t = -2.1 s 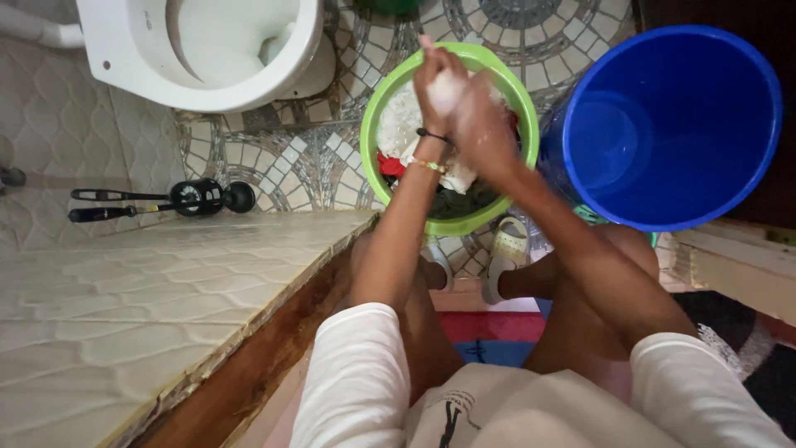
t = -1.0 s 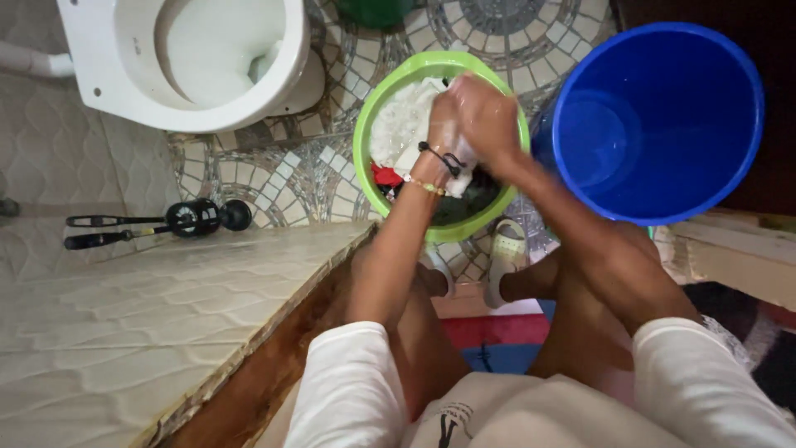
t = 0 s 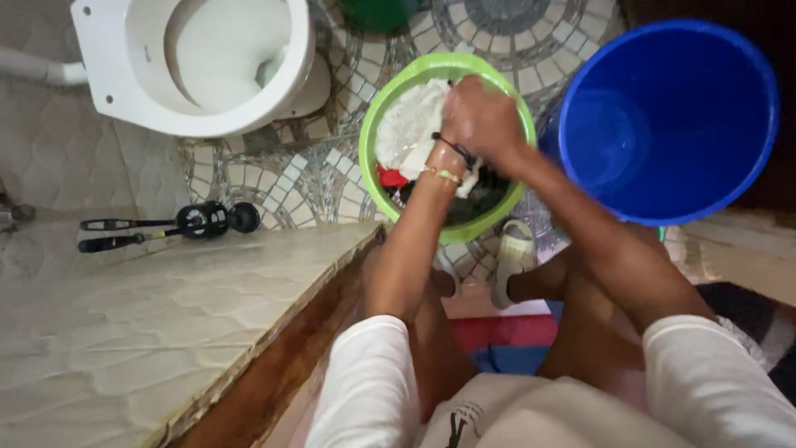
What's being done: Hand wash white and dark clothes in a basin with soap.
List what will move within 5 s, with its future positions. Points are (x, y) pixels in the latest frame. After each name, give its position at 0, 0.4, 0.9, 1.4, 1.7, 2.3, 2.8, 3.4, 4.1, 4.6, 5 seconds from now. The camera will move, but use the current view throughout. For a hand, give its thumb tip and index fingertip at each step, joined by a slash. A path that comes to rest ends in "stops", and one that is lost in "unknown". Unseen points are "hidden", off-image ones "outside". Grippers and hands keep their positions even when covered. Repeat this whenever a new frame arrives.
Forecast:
white garment: (470, 152) (459, 132) (505, 77) (463, 66) (476, 74) (464, 77) (448, 90) (458, 88) (482, 127) (487, 79) (452, 87)
left hand: (490, 90)/(488, 92) (459, 84)/(460, 97) (497, 83)/(494, 76) (424, 48)/(429, 48) (451, 90)/(444, 68) (417, 54)/(418, 47) (401, 50)/(408, 48) (456, 58)/(466, 64) (463, 72)/(484, 80) (475, 94)/(473, 80) (432, 65)/(443, 60)
right hand: (451, 112)/(461, 100) (439, 119)/(444, 122) outside/(518, 20) (508, 45)/(509, 22) (523, 34)/(523, 25) (490, 63)/(490, 44) (486, 88)/(490, 79) (450, 106)/(452, 98) (485, 43)/(486, 68) (531, 15)/(510, 28) (472, 81)/(460, 75)

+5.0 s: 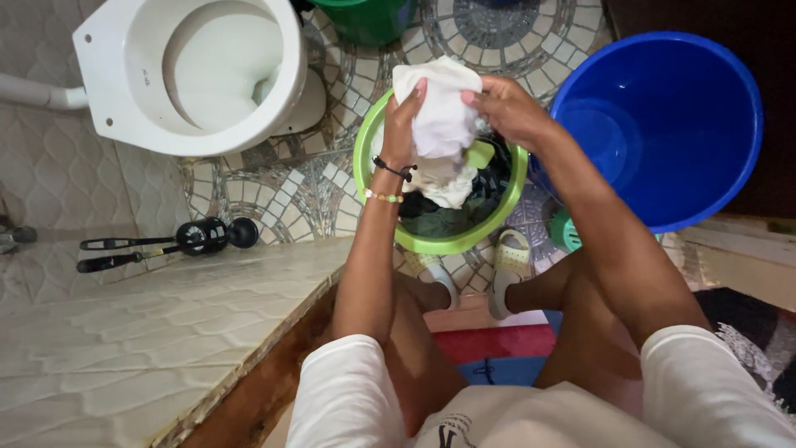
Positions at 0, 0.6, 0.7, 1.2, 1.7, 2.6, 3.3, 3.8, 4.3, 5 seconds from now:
white garment: (440, 107) (431, 114) (428, 125) (456, 118) (481, 116) (425, 114) (432, 133) (451, 133) (435, 131) (434, 112)
left hand: (420, 87)/(431, 81) (420, 87)/(439, 108) (405, 86)/(422, 116) (435, 100)/(448, 128) (494, 121)/(487, 131) (410, 131)/(396, 134) (408, 118)/(394, 121) (419, 116)/(405, 114) (422, 122)/(409, 116) (407, 78)/(407, 80)
right hand: (459, 101)/(447, 96) (443, 126)/(446, 125) (419, 151)/(427, 131) (453, 125)/(463, 135) (483, 108)/(477, 110) (417, 119)/(427, 117) (426, 119)/(437, 115) (426, 130)/(437, 125) (438, 127)/(446, 122) (457, 101)/(448, 84)

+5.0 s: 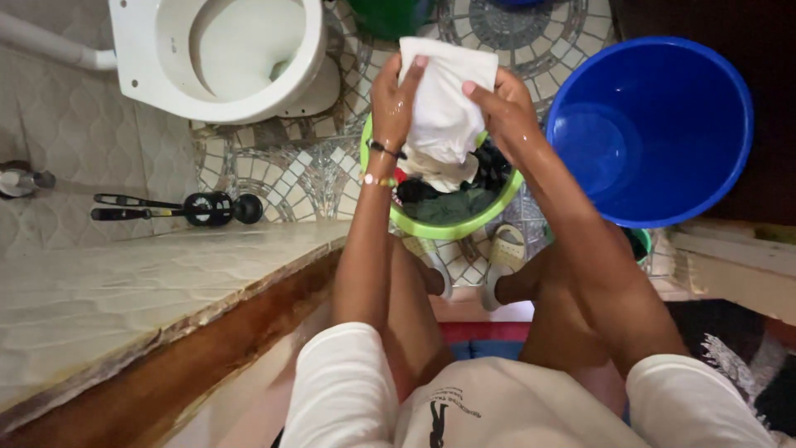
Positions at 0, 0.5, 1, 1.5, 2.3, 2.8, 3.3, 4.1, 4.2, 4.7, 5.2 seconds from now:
white garment: (445, 97) (468, 105) (449, 115) (476, 143) (484, 148) (476, 101) (495, 86) (473, 84) (473, 91) (493, 105) (471, 115)
left hand: (423, 63)/(423, 65) (448, 75)/(460, 76) (447, 96)/(447, 81) (462, 98)/(471, 114) (480, 104)/(487, 121) (451, 75)/(449, 65) (467, 77)/(470, 82) (463, 88)/(463, 79) (464, 87)/(458, 82) (480, 71)/(487, 91) (466, 80)/(471, 108)
right hand: (467, 87)/(461, 72) (483, 72)/(483, 72) (452, 109)/(456, 98) (471, 84)/(470, 105) (488, 86)/(480, 114) (500, 77)/(499, 72) (534, 50)/(537, 41) (496, 103)/(493, 75) (500, 99)/(505, 84) (513, 63)/(514, 60) (486, 83)/(494, 102)

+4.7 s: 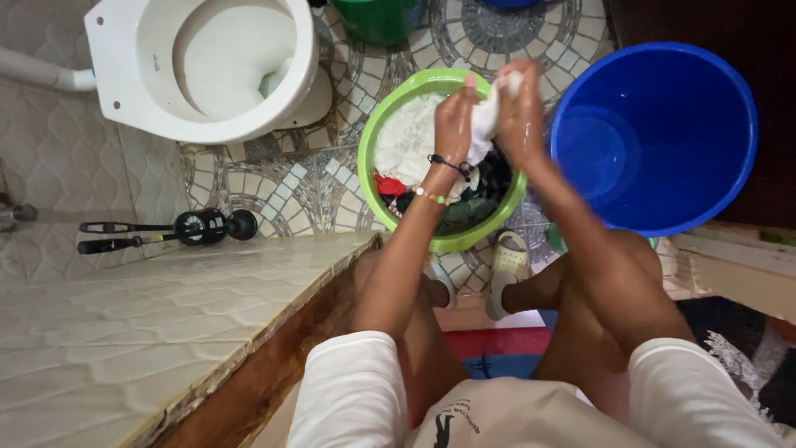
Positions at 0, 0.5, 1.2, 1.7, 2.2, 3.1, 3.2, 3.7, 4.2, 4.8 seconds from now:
white garment: (485, 119) (463, 129) (472, 136) (465, 138) (459, 119) (481, 104) (473, 100) (457, 111) (438, 131) (460, 156)
left hand: (471, 86)/(478, 105) (456, 93)/(463, 120) (462, 100)/(468, 126) (460, 101)/(467, 122) (438, 81)/(430, 94) (466, 102)/(464, 106) (453, 87)/(452, 88) (422, 92)/(421, 74) (427, 75)/(439, 97) (458, 100)/(462, 117)
right hand: (504, 79)/(505, 75) (477, 98)/(486, 116) (458, 123)/(466, 134) (447, 132)/(451, 135) (476, 101)/(480, 105) (515, 78)/(504, 50) (502, 81)/(492, 52) (489, 101)/(506, 91) (448, 148)/(434, 125) (446, 111)/(450, 122)

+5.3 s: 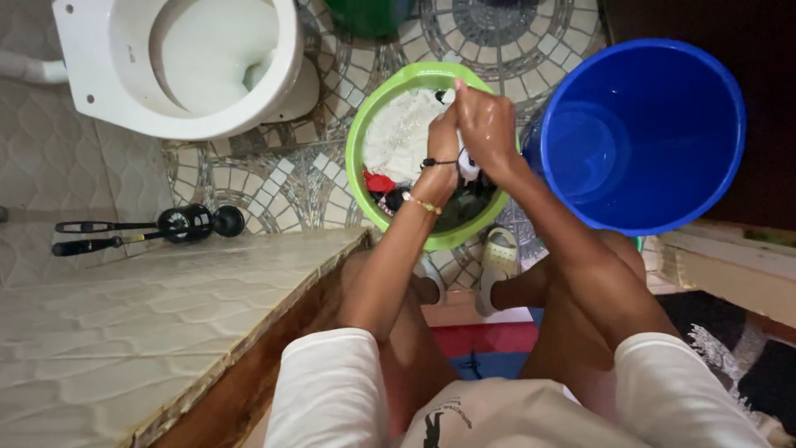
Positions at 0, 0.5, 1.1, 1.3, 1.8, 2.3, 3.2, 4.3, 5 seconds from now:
white garment: (465, 152) (459, 153) (451, 132) (428, 110) (421, 106) (453, 132) (424, 111) (458, 109) (438, 136)
left hand: (458, 101)/(467, 119) (454, 92)/(463, 112) (429, 76)/(441, 104) (393, 69)/(412, 91) (396, 71)/(410, 82) (446, 61)/(464, 103) (363, 57)/(396, 99) (426, 60)/(429, 80) (412, 114)/(406, 102)
right hand: (452, 93)/(460, 115) (448, 98)/(455, 114) (460, 91)/(467, 96) (436, 120)/(440, 115) (433, 143)/(435, 130) (450, 116)/(455, 104) (431, 149)/(427, 140) (469, 89)/(473, 83) (450, 118)/(458, 106)

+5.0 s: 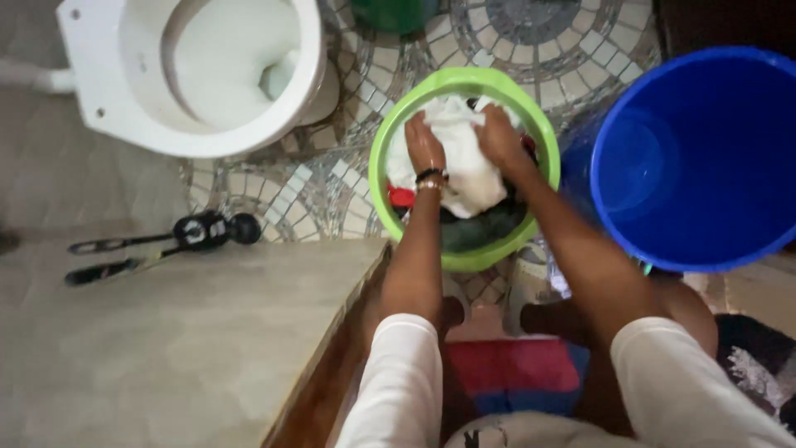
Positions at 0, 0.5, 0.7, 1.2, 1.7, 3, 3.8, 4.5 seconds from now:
white garment: (460, 144) (453, 122) (452, 130) (452, 133) (454, 148) (481, 158) (478, 166) (478, 169)
left hand: (433, 120)/(427, 107) (440, 143)/(426, 136) (437, 143)/(429, 141) (436, 123)/(430, 128) (430, 130)/(424, 139) (448, 120)/(456, 107) (454, 120)/(468, 123) (474, 127)/(487, 130)
right hand: (474, 125)/(483, 112) (458, 119)/(466, 110) (456, 117)/(464, 108) (459, 112)/(462, 101) (463, 118)/(462, 104) (502, 115)/(519, 100) (468, 121)/(479, 135) (477, 122)/(481, 135)

